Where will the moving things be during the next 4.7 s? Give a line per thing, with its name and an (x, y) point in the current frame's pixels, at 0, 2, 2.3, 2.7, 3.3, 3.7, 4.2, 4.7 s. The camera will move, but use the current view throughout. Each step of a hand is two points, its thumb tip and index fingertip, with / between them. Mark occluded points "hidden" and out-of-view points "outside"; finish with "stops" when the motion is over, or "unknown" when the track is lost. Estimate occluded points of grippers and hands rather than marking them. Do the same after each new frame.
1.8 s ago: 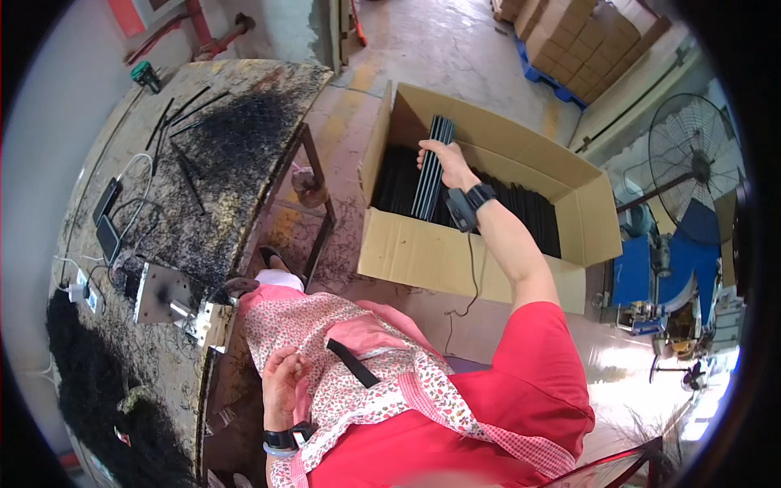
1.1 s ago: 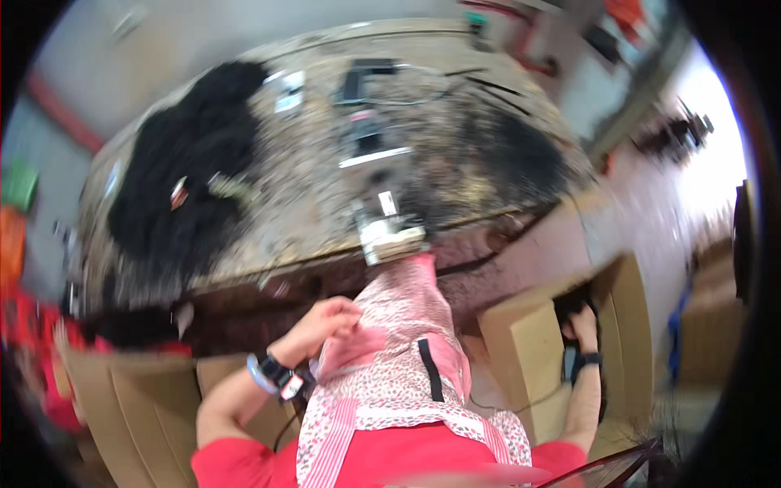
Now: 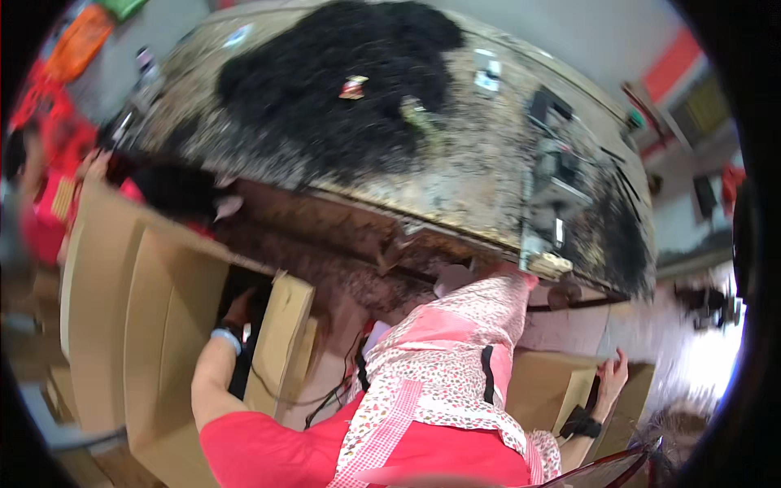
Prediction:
bundle of black plastic tubes: hidden (595, 288) (588, 277) (590, 274) (591, 277) (586, 284) (593, 269) (588, 283)
left hand: (253, 286)/(261, 291) (602, 288)/(599, 282) (593, 279)/(589, 276) (596, 277)/(593, 272) (599, 277)/(597, 273) (594, 286)/(589, 278) (607, 272)/(604, 269) (595, 282)/(592, 280)
right hand: (610, 360)/(617, 348) (606, 294)/(600, 289) (604, 276)/(597, 272) (602, 282)/(596, 279) (599, 288)/(595, 284) (599, 282)/(593, 276) (598, 283)/(594, 275) (598, 277)/(601, 267)

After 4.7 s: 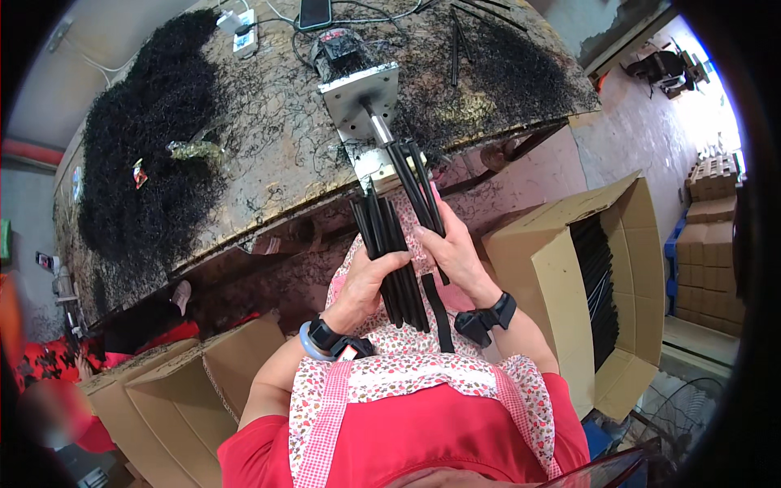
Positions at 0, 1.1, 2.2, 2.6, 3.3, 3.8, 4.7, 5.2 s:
bundle of black plastic tubes: (390, 257) (400, 252) (400, 266) (426, 238) (419, 252) (402, 247) (418, 229) (414, 242)
left hand: (406, 249)/(405, 240) (417, 239)/(416, 231) (417, 275)/(416, 256) (439, 238)/(437, 226) (421, 249)/(423, 242) (408, 237)/(412, 229) (414, 211)/(416, 214) (411, 223)/(415, 222)
right hand: (418, 228)/(421, 196) (434, 258)/(429, 235) (439, 257)/(438, 234) (450, 269)/(444, 249) (438, 279)/(432, 258) (417, 304)/(417, 276) (435, 276)/(427, 254) (428, 295)/(423, 264)

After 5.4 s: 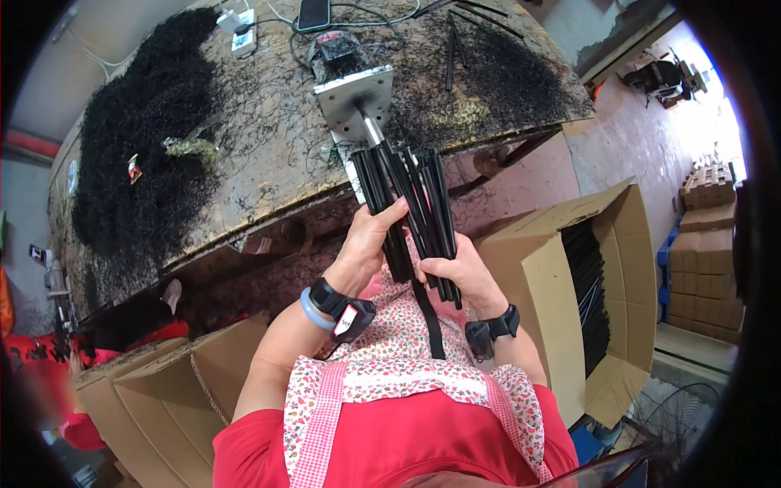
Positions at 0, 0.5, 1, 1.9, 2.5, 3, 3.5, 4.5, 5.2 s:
bundle of black plastic tubes: (408, 220) (429, 215) (434, 229) (436, 227) (446, 240) (419, 219) (432, 224) (424, 221) (420, 223)
left hand: (404, 198)/(408, 198) (418, 198)/(419, 204) (427, 211)/(430, 210) (414, 201)/(420, 205) (423, 214)/(429, 222) (413, 197)/(420, 208) (403, 196)/(408, 203) (394, 188)/(402, 199) (383, 189)/(396, 201)
right hand: (421, 266)/(415, 243) (442, 265)/(432, 246) (439, 280)/(432, 250) (431, 270)/(429, 233) (436, 287)/(435, 248) (417, 281)/(427, 232) (426, 273)/(417, 241) (419, 266)/(411, 240) (406, 271)/(404, 247)

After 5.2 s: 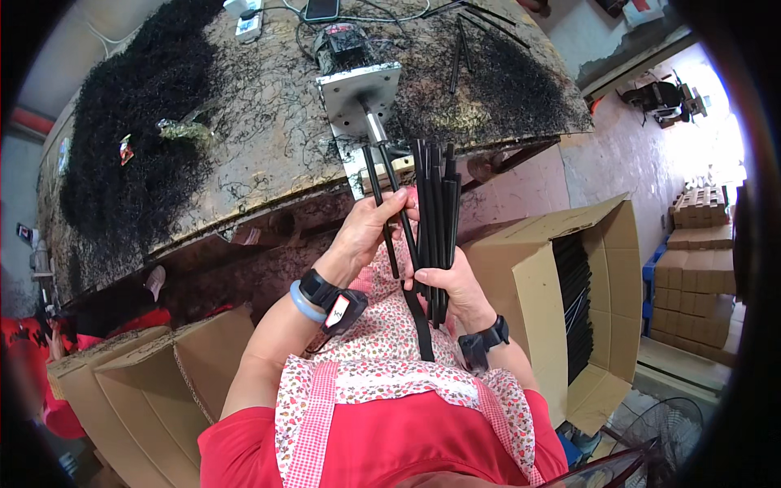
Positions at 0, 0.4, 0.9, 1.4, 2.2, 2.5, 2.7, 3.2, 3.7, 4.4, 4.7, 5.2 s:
bundle of black plastic tubes: (434, 226) (425, 244) (443, 215) (463, 262) (436, 301) (430, 291) (428, 292) (395, 254) (396, 275) (409, 250) (412, 262) (410, 268)
left hand: (398, 187)/(410, 201) (402, 193)/(420, 206) (409, 184)/(419, 192) (444, 255)/(449, 251) (440, 329)/(449, 303) (450, 298)/(457, 277) (448, 285)/(449, 262) (411, 234)/(403, 213) (412, 261)/(411, 251) (429, 233)/(421, 218) (428, 251)/(425, 241) (428, 264)/(425, 248)
right hand: (419, 275)/(416, 249) (404, 299)/(409, 263) (433, 267)/(429, 242) (439, 310)/(440, 282) (485, 252)/(470, 229) (466, 230)/(457, 195) (454, 214)/(438, 178) (426, 262)/(424, 246) (442, 218)/(425, 217) (443, 261)/(437, 251) (450, 253)/(439, 244) (453, 256)/(443, 249)

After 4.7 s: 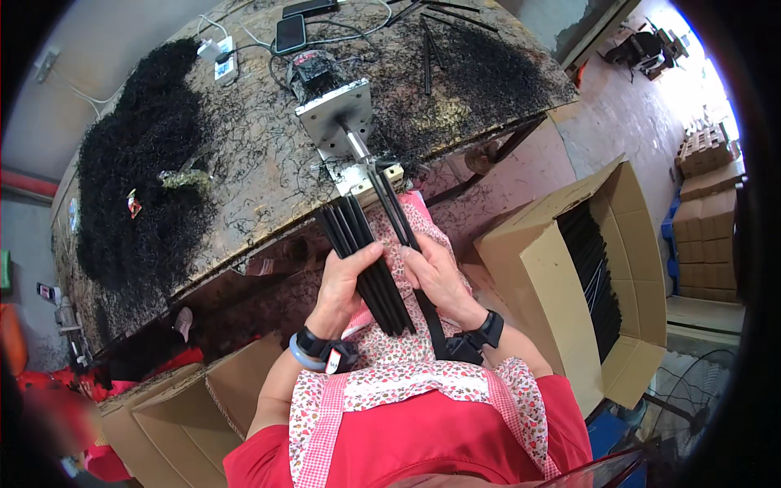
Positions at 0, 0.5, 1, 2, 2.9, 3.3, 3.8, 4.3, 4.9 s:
bundle of black plastic tubes: (369, 264) (368, 269) (375, 242) (382, 239) (391, 271) (384, 263) (399, 244) (392, 245) (393, 255)
left hand: (380, 251)/(379, 242) (382, 263)/(382, 249) (390, 230)/(388, 220) (393, 224)/(388, 210) (402, 248)/(401, 240) (396, 259)/(397, 253) (403, 235)/(404, 227) (393, 234)/(396, 226) (396, 258)/(400, 253)
right hand: (403, 250)/(394, 243) (406, 251)/(399, 247) (404, 256)/(399, 242) (413, 246)/(407, 231) (410, 254)/(411, 230) (414, 256)/(413, 237) (419, 267)/(416, 247) (415, 277)/(411, 251) (417, 264)/(414, 239)

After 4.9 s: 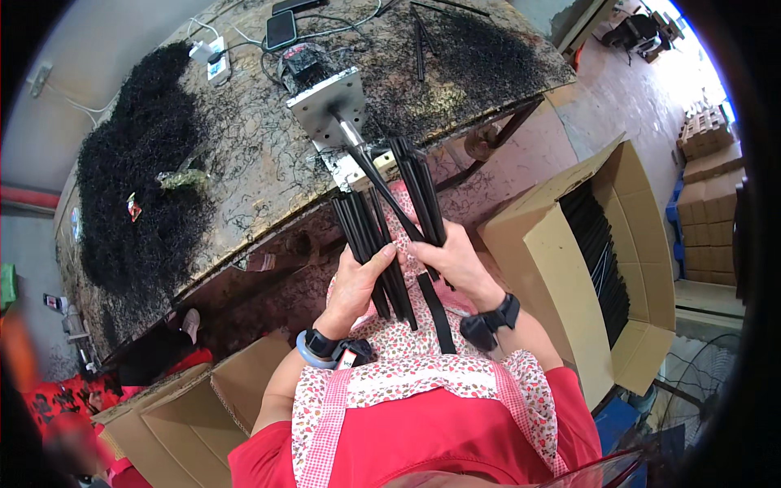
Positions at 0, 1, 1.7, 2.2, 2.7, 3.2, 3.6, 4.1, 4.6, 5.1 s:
bundle of black plastic tubes: (388, 242) (404, 219) (389, 232) (385, 205) (385, 223) (380, 215) (404, 228) (426, 229) (418, 239) (406, 237)
left hand: (391, 245)/(396, 239) (396, 208)/(400, 202) (383, 215)/(388, 209) (381, 192)/(386, 190) (361, 204)/(369, 208) (362, 191)/(371, 195) (371, 208)/(377, 213) (381, 226)/(383, 239) (380, 217)/(385, 229) (375, 212)/(379, 215)
right hand: (413, 250)/(409, 224) (414, 264)/(412, 246) (403, 283)/(396, 249) (404, 257)/(398, 235) (393, 262)/(388, 246) (385, 263)/(380, 244) (390, 281)/(391, 262) (400, 266)/(400, 243) (403, 279)/(401, 255) (396, 270)/(395, 252)

